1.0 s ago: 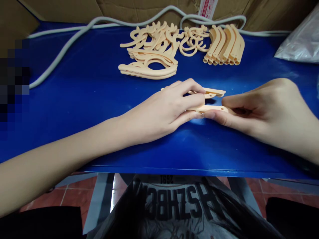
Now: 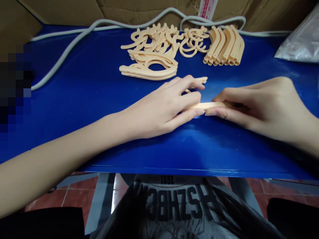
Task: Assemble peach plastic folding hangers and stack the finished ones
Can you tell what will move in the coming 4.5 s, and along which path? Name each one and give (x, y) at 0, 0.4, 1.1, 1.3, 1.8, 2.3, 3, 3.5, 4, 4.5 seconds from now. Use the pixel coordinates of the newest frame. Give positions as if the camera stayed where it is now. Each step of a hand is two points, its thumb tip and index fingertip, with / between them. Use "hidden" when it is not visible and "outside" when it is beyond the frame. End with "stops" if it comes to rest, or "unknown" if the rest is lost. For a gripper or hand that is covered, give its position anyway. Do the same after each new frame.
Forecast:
peach plastic folding hanger: (194, 100) (186, 94) (188, 96) (188, 96) (188, 98) (188, 98) (186, 101) stops
small peach hanger extension piece: (232, 105) (233, 104) (233, 109) (232, 110) (231, 112) (231, 111) (225, 116) stops
left hand: (199, 111)/(192, 117) (200, 107)/(196, 114) (201, 111)/(195, 118) (200, 112)/(193, 119) (200, 114)/(192, 121) (200, 112)/(192, 119) (195, 116)/(189, 121) (196, 117)/(191, 120) (195, 123)/(192, 121) (194, 124)/(191, 121)
right hand: (213, 114)/(215, 111) (210, 111)/(228, 105) (209, 119)/(227, 109) (209, 120)/(228, 110) (210, 120)/(220, 109) (206, 120)/(226, 111) (200, 122)/(214, 118) (198, 119)/(212, 117) stops

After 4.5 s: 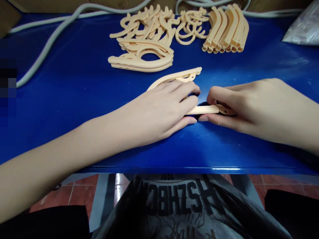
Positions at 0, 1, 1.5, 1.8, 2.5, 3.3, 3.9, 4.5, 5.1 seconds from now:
peach plastic folding hanger: (185, 95) (185, 94) (185, 93) (194, 96) (197, 105) (205, 100) (207, 80) (195, 71) (191, 82)
small peach hanger extension piece: (227, 110) (227, 110) (229, 108) (244, 97) (264, 103) hidden hidden (257, 69) (237, 82)
left hand: (193, 119)/(191, 116) (193, 121)/(192, 114) (194, 116)/(193, 110) (203, 105)/(195, 108) (211, 115)/(196, 101) (221, 115)/(206, 91) (211, 91)/(190, 85) (189, 72)/(177, 89) (193, 91)/(180, 93)
right hand: (199, 116)/(212, 110) (199, 116)/(211, 109) (209, 116)/(217, 110) (219, 105)/(222, 101) (223, 113)/(252, 115) unknown

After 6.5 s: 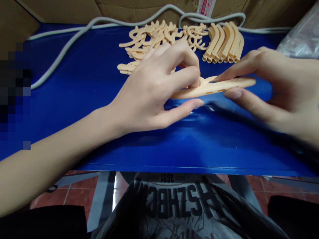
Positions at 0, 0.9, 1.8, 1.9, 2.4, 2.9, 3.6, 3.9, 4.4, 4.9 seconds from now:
peach plastic folding hanger: (204, 88) (204, 119) (212, 117) (214, 117) (215, 113) (221, 94) (224, 101) (218, 100) (217, 100) (220, 113)
small peach hanger extension piece: (212, 81) (203, 92) (191, 76) (191, 76) (205, 60) (249, 44) (240, 47) (207, 70) (204, 76) (217, 61)
left hand: (201, 102)/(193, 95) (214, 106)/(205, 87) (207, 83)/(209, 86) (209, 86)/(209, 87) (201, 85)/(204, 85) (207, 116)/(201, 100) (186, 114)/(207, 89) (191, 113)/(206, 92) (193, 105)/(215, 86) (192, 88)/(176, 97)
right hand: (221, 89)/(214, 84) (219, 71)/(226, 53) (212, 87)/(212, 75) (212, 86)/(213, 76) (218, 78)/(230, 68) (241, 55)/(258, 38) (232, 49)/(247, 52) (214, 80)/(212, 70) (208, 90)/(210, 91) (209, 89)/(213, 87)

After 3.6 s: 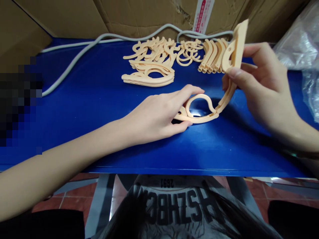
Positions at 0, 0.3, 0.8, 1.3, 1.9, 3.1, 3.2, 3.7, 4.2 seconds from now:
peach plastic folding hanger: (217, 108) (212, 106) (211, 107) (213, 118) (217, 107) (209, 108) (208, 109) (215, 116) (213, 119)
small peach hanger extension piece: (226, 63) (201, 81) (198, 86) (208, 75) (207, 74) (200, 87) (198, 89) hidden hidden
left hand: (183, 119)/(202, 97) (188, 118)/(201, 99) (189, 111)/(208, 95) (188, 96)/(174, 103) (201, 142)/(192, 139) (185, 114)/(194, 108) (184, 114)/(196, 108) (193, 121)/(212, 111) (195, 125)/(211, 112)
right hand: (219, 66)/(234, 66) (207, 89)/(206, 80) (201, 99)/(204, 99) (202, 98)/(206, 95) (203, 91)/(219, 95) (203, 87)/(205, 103) (202, 88)/(206, 106) unknown

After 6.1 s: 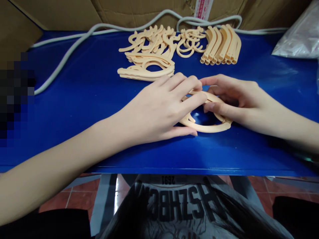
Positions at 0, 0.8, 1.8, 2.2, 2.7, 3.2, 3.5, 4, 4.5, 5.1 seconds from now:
peach plastic folding hanger: (202, 113) (203, 106) (202, 106) (199, 104) (197, 105) (196, 107) (196, 108) (197, 108) (196, 110) (207, 98)
left hand: (190, 126)/(203, 103) (193, 118)/(205, 85) (188, 120)/(203, 91) (187, 118)/(202, 89) (188, 119)/(200, 93) (185, 121)/(198, 95) (184, 122)/(200, 99) (186, 124)/(199, 100) (183, 121)/(202, 95) (202, 94)/(199, 82)
right hand: (200, 103)/(189, 91) (199, 112)/(189, 78) (198, 109)/(190, 80) (199, 106)/(189, 82) (198, 108)/(190, 84) (197, 109)/(190, 90) (197, 109)/(189, 91) (197, 109)/(189, 91) (197, 109)/(193, 84) (216, 86)/(213, 54)

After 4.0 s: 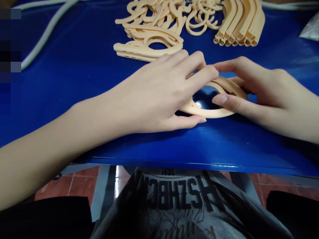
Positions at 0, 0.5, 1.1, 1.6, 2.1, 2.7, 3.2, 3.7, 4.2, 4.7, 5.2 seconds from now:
peach plastic folding hanger: (208, 98) (208, 101) (224, 84) (251, 74) (296, 46) (256, 61) (242, 102) (240, 108) (260, 94) (257, 92) (261, 102)
small peach hanger extension piece: hidden hidden (187, 71) (211, 60) (179, 58) (187, 81) (193, 102) (195, 101) (219, 89) (178, 51) (175, 53)
left hand: (194, 116)/(211, 89) (191, 113)/(216, 82) (221, 78)/(216, 65) (214, 56)/(219, 56) (200, 62)/(205, 65) (213, 65)/(206, 88) (234, 91)/(213, 105) (223, 93)/(206, 105) (227, 87)/(208, 108) (178, 32)/(182, 48) (181, 53)/(176, 55)
right hand: (212, 98)/(200, 77) (211, 98)/(207, 68) (244, 66)/(241, 23) (296, 21)/outside unknown

